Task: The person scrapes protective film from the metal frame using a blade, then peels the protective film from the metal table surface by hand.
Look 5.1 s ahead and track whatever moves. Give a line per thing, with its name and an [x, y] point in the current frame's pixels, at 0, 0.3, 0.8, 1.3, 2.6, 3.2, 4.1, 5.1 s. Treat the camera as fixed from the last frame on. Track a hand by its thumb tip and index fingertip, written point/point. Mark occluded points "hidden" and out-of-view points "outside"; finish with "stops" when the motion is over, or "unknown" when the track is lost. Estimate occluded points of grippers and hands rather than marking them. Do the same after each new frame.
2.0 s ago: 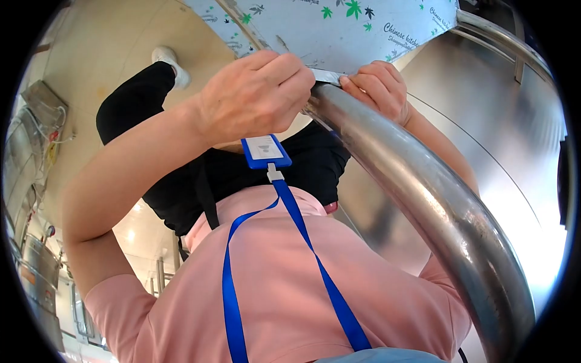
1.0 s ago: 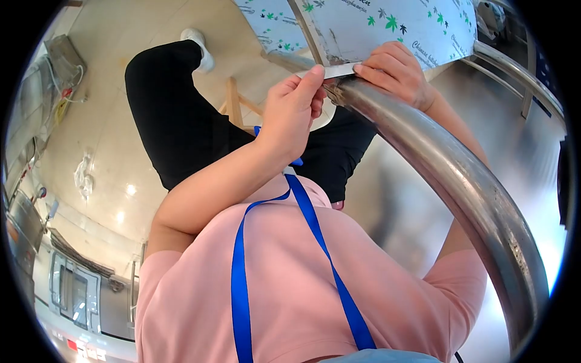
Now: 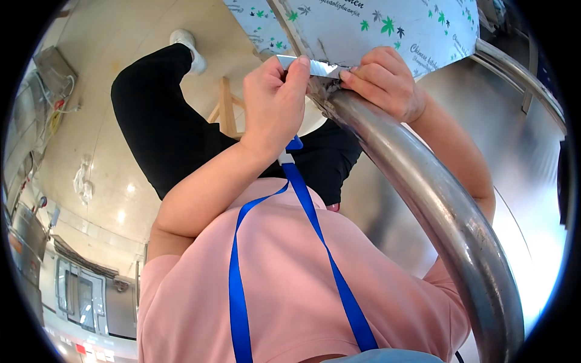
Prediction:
thin silver metal blade: [316, 67] [320, 82] [316, 69] [317, 65] [318, 74] [354, 18] [333, 76] [329, 84]
left hand: [305, 58]/[308, 75] [307, 78]/[314, 95] [306, 61]/[310, 78] [308, 55]/[311, 74] [307, 69]/[316, 88] [368, 22]/[355, 39] [310, 72]/[319, 86] [315, 78]/[322, 97]
right hand: [354, 90]/[348, 75] [355, 91]/[351, 76] [354, 86]/[350, 71] [353, 80]/[350, 67] [356, 86]/[353, 73] [383, 32]/[374, 23] [367, 91]/[368, 78] [367, 95]/[366, 83]

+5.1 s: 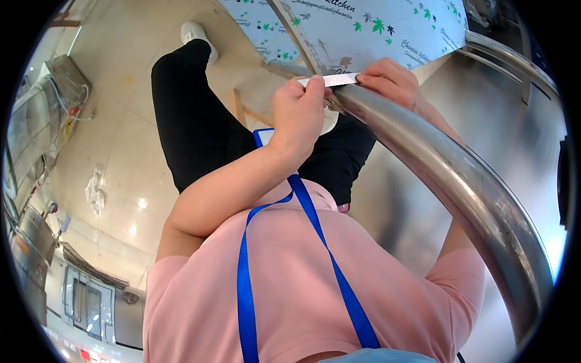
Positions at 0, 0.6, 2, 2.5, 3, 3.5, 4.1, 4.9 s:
thin silver metal blade: [331, 80] [328, 75] [330, 71] [328, 69] [329, 79] [323, 70] [317, 75] [310, 58]
left hand: [319, 75]/[326, 91] [316, 69]/[319, 86] [317, 63]/[319, 85] unknown
right hand: [365, 88]/[362, 76] [361, 89]/[358, 76] [358, 81]/[359, 72] [360, 78]/[358, 71] [358, 85]/[359, 76] [353, 78]/[356, 68] [353, 79]/[348, 65] [349, 65]/[346, 56]

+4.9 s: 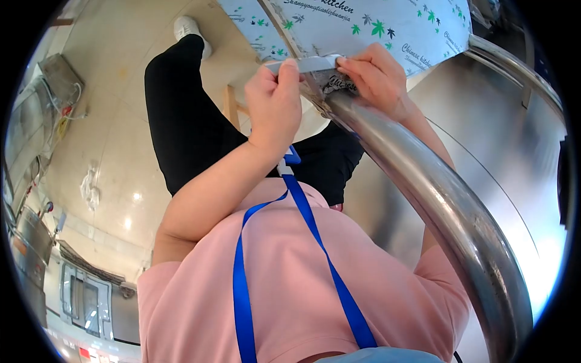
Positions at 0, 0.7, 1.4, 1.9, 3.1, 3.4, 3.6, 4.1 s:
thin silver metal blade: [305, 64] [323, 81] [324, 70] [322, 72] [304, 80] [296, 67] [306, 86] [303, 74]
left hand: [291, 60]/[296, 77] [309, 77]/[317, 92] [315, 63]/[317, 78] [309, 67]/[313, 83] [290, 80]/[297, 96] [283, 69]/[289, 84] [291, 85]/[296, 99] [291, 70]/[296, 84]
right hand: [347, 71]/[344, 63] [358, 84]/[356, 76] [356, 80]/[357, 71] [354, 82]/[353, 72] [348, 83]/[340, 72] [340, 72]/[335, 63] [347, 86]/[340, 76] [344, 78]/[341, 69]

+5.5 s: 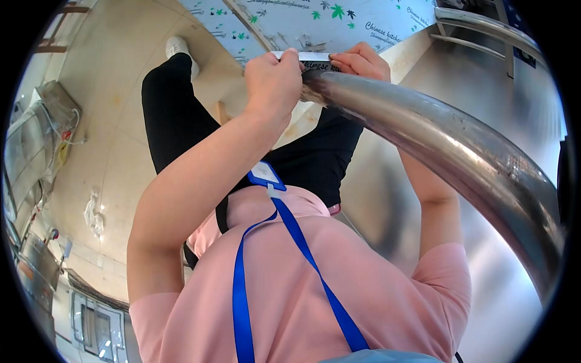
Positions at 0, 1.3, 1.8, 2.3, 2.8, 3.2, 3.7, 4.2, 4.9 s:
thin silver metal blade: [305, 56] [345, 75] [333, 76] [335, 76] [336, 70] [337, 66] [337, 64] [333, 74] [336, 75]
left hand: [292, 52]/[300, 70] [314, 63]/[334, 62] [309, 72]/[333, 66] [315, 82]/[333, 67] [310, 74]/[337, 62] [311, 70]/[336, 57] [306, 65]/[330, 56] [304, 66]/[324, 61] [309, 62]/[332, 58]
right hand: [335, 62]/[334, 54] [350, 105]/[355, 100] [334, 89]/[325, 99] [341, 87]/[332, 94] [346, 77]/[334, 82] [347, 71]/[335, 77] [350, 70]/[336, 76] [350, 86]/[336, 92] [350, 89]/[335, 94]

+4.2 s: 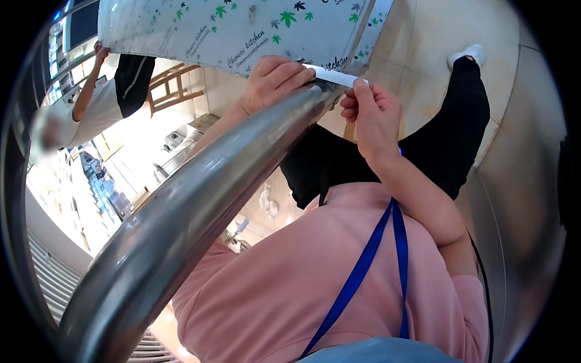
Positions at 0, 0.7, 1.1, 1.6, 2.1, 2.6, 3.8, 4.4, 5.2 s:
thin silver metal blade: [333, 76] [335, 76] [335, 73] [339, 72] [353, 75] [354, 67] hidden [130, 20] [258, 58]
left hand: [303, 86]/[309, 73] [303, 81]/[313, 65] [306, 76]/[314, 60] [310, 74]/[315, 61] [310, 73]/[327, 58] [307, 62]/[319, 49] [160, 76]/[160, 73] [135, 30]/[135, 29] [256, 60]/[256, 55]
right hand: [360, 78]/[347, 93] [362, 82]/[346, 97] [361, 84]/[344, 95] [364, 80]/[348, 94] [379, 84]/[362, 100] [380, 72]/[363, 94] outside [251, 9]/outside [292, 59]/[287, 42]

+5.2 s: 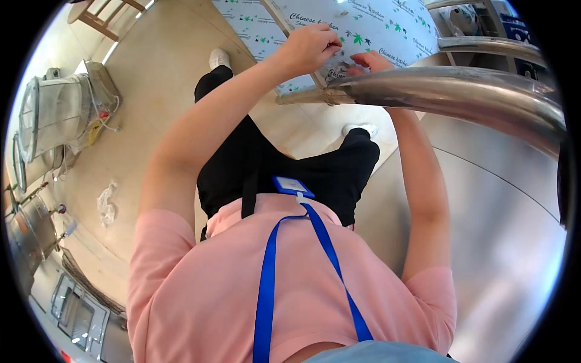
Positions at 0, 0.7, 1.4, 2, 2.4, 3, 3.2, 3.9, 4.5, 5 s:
thin silver metal blade: [337, 48] hidden hidden hidden hidden hidden hidden hidden [378, 51] hidden
left hand: [336, 48]/[336, 45] [316, 11]/[320, 7] outside outside outside outside outside [354, 63]/[356, 55] [360, 39]/[361, 34] [343, 8]/[346, 2]
right hand: [351, 69]/[355, 59] [356, 63]/[357, 60] [355, 65]/[359, 68] [361, 60]/[364, 64] [352, 64]/[356, 66] [355, 59]/[362, 65] [359, 68]/[366, 71] [358, 70]/[364, 75] [387, 96]/[388, 99] [398, 77]/[397, 82]

